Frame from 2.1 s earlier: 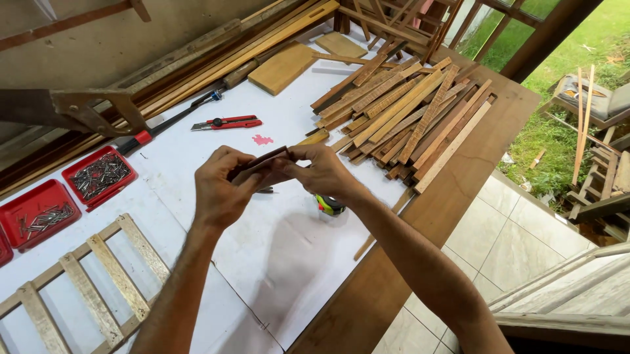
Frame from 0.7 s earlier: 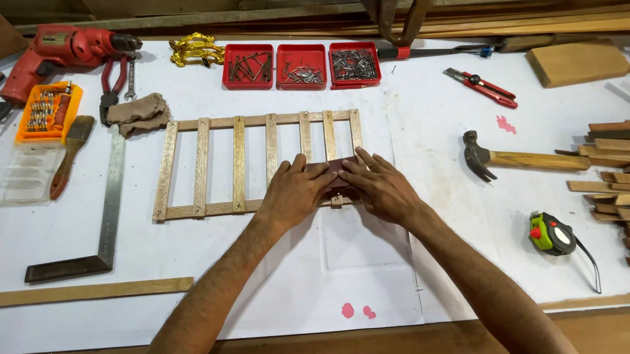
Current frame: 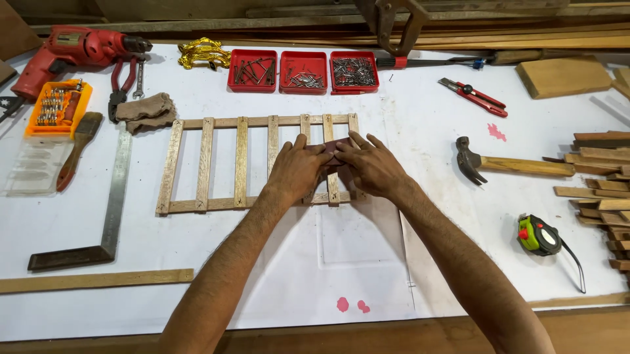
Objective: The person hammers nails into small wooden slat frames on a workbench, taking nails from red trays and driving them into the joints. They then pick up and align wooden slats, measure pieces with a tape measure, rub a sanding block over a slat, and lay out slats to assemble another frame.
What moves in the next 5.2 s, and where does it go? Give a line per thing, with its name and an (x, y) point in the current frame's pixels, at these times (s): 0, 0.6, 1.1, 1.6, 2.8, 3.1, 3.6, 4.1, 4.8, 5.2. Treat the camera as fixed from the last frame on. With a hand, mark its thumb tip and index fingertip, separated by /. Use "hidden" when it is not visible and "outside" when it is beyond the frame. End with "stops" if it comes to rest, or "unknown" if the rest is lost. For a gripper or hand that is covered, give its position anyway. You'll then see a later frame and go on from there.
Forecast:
folded sandpaper: (331, 152) (329, 168) (329, 155) (331, 180) (467, 172) (492, 186) (483, 195) (510, 185) stops
left hand: (330, 171)/(328, 159) (325, 178)/(327, 162) (327, 169)/(328, 156) (323, 186)/(327, 172) (488, 177)/(479, 159) (516, 193)/(521, 173) (512, 200)/(515, 178) (429, 161)/(427, 136) (229, 205)/(214, 177) (214, 194)/(197, 178)
right hand: (359, 173)/(337, 154) (343, 182)/(334, 153) (349, 165)/(334, 144) (345, 191)/(337, 166) (529, 174)/(528, 174) (559, 195)/(562, 187) (539, 199)/(555, 190) (471, 141)/(486, 125) (280, 180)/(284, 162) (271, 177)/(286, 149)

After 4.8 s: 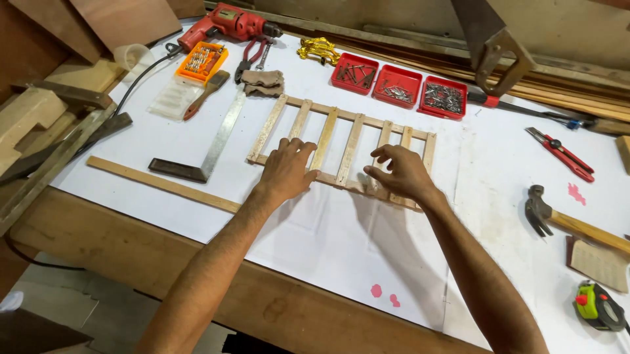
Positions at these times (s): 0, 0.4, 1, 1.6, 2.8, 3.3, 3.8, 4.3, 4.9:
ladder-like wooden slat frame: (342, 150) (342, 150) (345, 148) (333, 137) outside (37, 140) (62, 154) (47, 152) (47, 152)
left hand: (316, 175)/(312, 148) (303, 165)/(294, 147) (299, 154)/(288, 146) (285, 145)/(272, 136) outside outside outside (26, 131)/outside (217, 98)/(200, 75)
right hand: (365, 169)/(373, 156) (355, 166)/(375, 147) (378, 161)/(399, 148) (371, 155)/(390, 143) (75, 139)/(84, 129) (75, 137)/(88, 126) (95, 141)/(107, 132) (123, 127)/(134, 107) (274, 130)/(283, 109)

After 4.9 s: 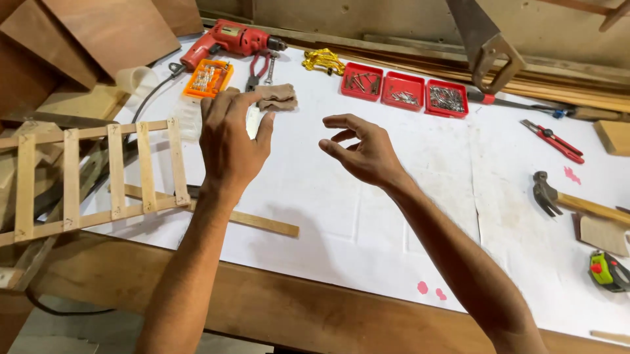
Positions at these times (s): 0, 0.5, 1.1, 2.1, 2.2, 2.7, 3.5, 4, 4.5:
light wooden slat: (209, 210) (209, 210) (275, 206) (395, 161) (400, 159) (416, 142) (441, 179) (431, 189) (420, 186)
green and black tape measure: (609, 271) (609, 271) (609, 271) (609, 271) (609, 271) (609, 271) (609, 271) (609, 271) (599, 282)
left hand: (271, 117)/(257, 95) (273, 219)/(274, 202) (324, 209)/(323, 207) (425, 170)/(419, 162) (428, 168)/(422, 161) (458, 157)/(451, 153) (469, 191)/(471, 188) (491, 201)/(498, 192) (604, 271)/outside
right hand: (323, 145)/(326, 124) (297, 218)/(300, 206) (363, 214)/(361, 204) (471, 177)/(474, 172) (474, 177)/(476, 169) (507, 180)/(503, 179) (492, 203)/(487, 188) (517, 214)/(518, 201) (628, 279)/outside

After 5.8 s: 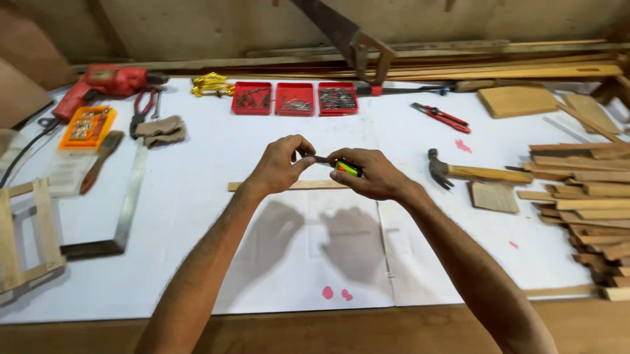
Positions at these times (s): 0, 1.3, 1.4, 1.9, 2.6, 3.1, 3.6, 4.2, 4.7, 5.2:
green and black tape measure: (348, 169) (355, 188) (355, 187) (404, 184) (421, 198) (421, 196) (420, 194) (354, 187) (260, 174) (225, 155)
left hand: (313, 160)/(311, 154) (235, 181)/(232, 180) (234, 181)/(231, 179) (304, 176)/(302, 173) (333, 182)/(329, 182) (333, 181)/(330, 182) (332, 182)/(330, 182) (309, 187)/(307, 177) (251, 169)/(247, 163) (213, 152)/(205, 148)
right hand: (333, 173)/(330, 159) (345, 192)/(339, 177) (344, 192)/(339, 178) (392, 190)/(386, 175) (415, 200)/(411, 187) (415, 197)/(412, 184) (413, 197)/(411, 184) (343, 201)/(347, 169) (247, 190)/(250, 154) (218, 164)/(217, 139)

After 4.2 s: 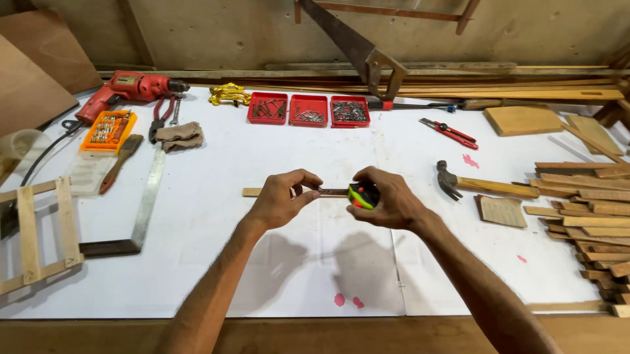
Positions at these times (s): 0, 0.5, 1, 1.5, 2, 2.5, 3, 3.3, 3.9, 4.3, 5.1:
light wooden slat: (320, 194) (320, 194) (320, 194) (320, 194) (325, 188) (330, 170) (332, 165) (330, 167) (295, 179) (302, 176) (286, 167)
green and black tape measure: (362, 196) (270, 181) (233, 163) stops
left hand: (320, 195)/(318, 184) (262, 176)/(257, 171) (223, 159)/(215, 155) (230, 163)/(222, 156) (302, 193)/(301, 186) (309, 171)/(307, 164) (312, 163)/(310, 155) (310, 166)/(308, 157) (271, 177)/(269, 169) (277, 175)/(276, 168) (308, 175)/(305, 159)
right hand: (353, 209)/(357, 177) (258, 197)/(262, 161) (228, 171)/(227, 147) (270, 167)/(274, 155) (357, 192)/(354, 186) (361, 172)/(357, 167) (364, 164)/(359, 157) (362, 166)/(357, 159) (325, 178)/(320, 172) (332, 174)/(327, 169) (367, 182)/(364, 168)

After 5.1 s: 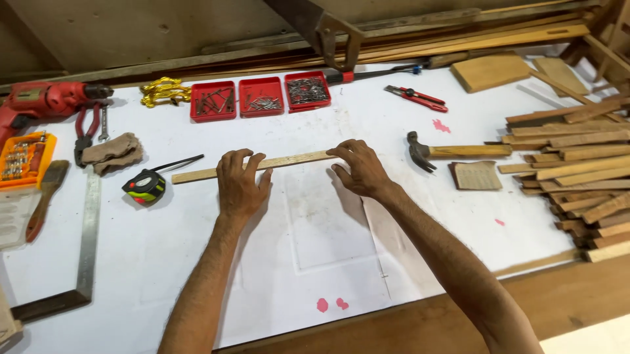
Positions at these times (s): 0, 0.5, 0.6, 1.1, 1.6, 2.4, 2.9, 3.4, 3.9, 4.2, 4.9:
yellowish wooden slat: hidden hidden hidden (611, 160) (611, 160) (611, 160) (623, 157) (605, 158) (617, 162) (621, 158) (602, 161)
left hand: (270, 173)/(262, 157) (411, 159)/(413, 147) (441, 162)/(444, 151) (535, 185)/(532, 177) (527, 192)/(533, 174) (541, 195)/(533, 178) (547, 204)/(539, 189) (543, 186)/(533, 177) (545, 176)/(527, 178) (544, 176)/(530, 177) (537, 167)/(530, 163)
right hand: (335, 169)/(330, 154) (443, 181)/(444, 166) (469, 185)/(471, 170) (587, 189)/(582, 185) (556, 195)/(559, 167) (573, 201)/(575, 184) (571, 203)/(571, 181) (570, 204)/(566, 194) (573, 205)/(569, 195) (562, 205)/(560, 184) (611, 181)/(608, 176)

